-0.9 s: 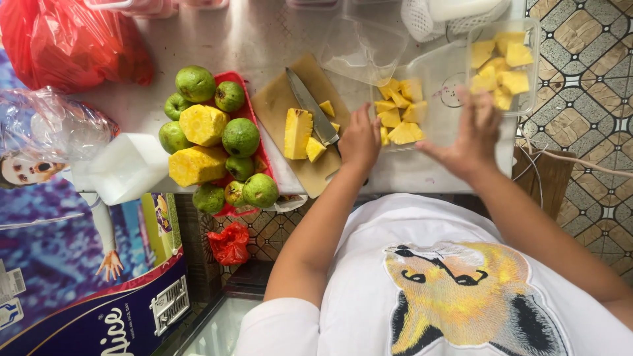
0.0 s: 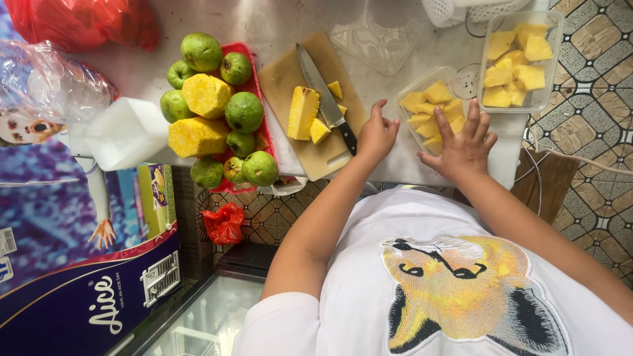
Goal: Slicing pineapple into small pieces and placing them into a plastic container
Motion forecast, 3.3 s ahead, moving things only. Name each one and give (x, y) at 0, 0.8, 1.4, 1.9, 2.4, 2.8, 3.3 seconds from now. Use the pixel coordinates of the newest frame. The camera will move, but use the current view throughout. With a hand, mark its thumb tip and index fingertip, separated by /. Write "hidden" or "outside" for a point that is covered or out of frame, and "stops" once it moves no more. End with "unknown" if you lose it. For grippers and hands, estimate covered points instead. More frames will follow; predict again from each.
clear plastic container of pineapple chunks: (433, 112) (429, 108) (432, 119) (431, 119) (532, 47) (529, 49) (496, 58)
clear plastic lid: (433, 109) (429, 106) (432, 117) (431, 116) (532, 45) (530, 47) (497, 56)
small pineapple scrap: hidden hidden hidden hidden (323, 127) (318, 151) (144, 172)
left hand: (396, 122)/(384, 102) (392, 100)/(391, 100) (440, 65)/(428, 74) (443, 62)/(428, 51) (335, 119)/(321, 108) (329, 140)/(315, 130) (148, 169)/(131, 167)
right hand: (420, 153)/(437, 107) (414, 149)/(430, 104) (409, 155)/(423, 112) (411, 154)/(426, 112) (482, 84)/(535, 44) (479, 86)/(538, 45) (383, 95)/(393, 60)

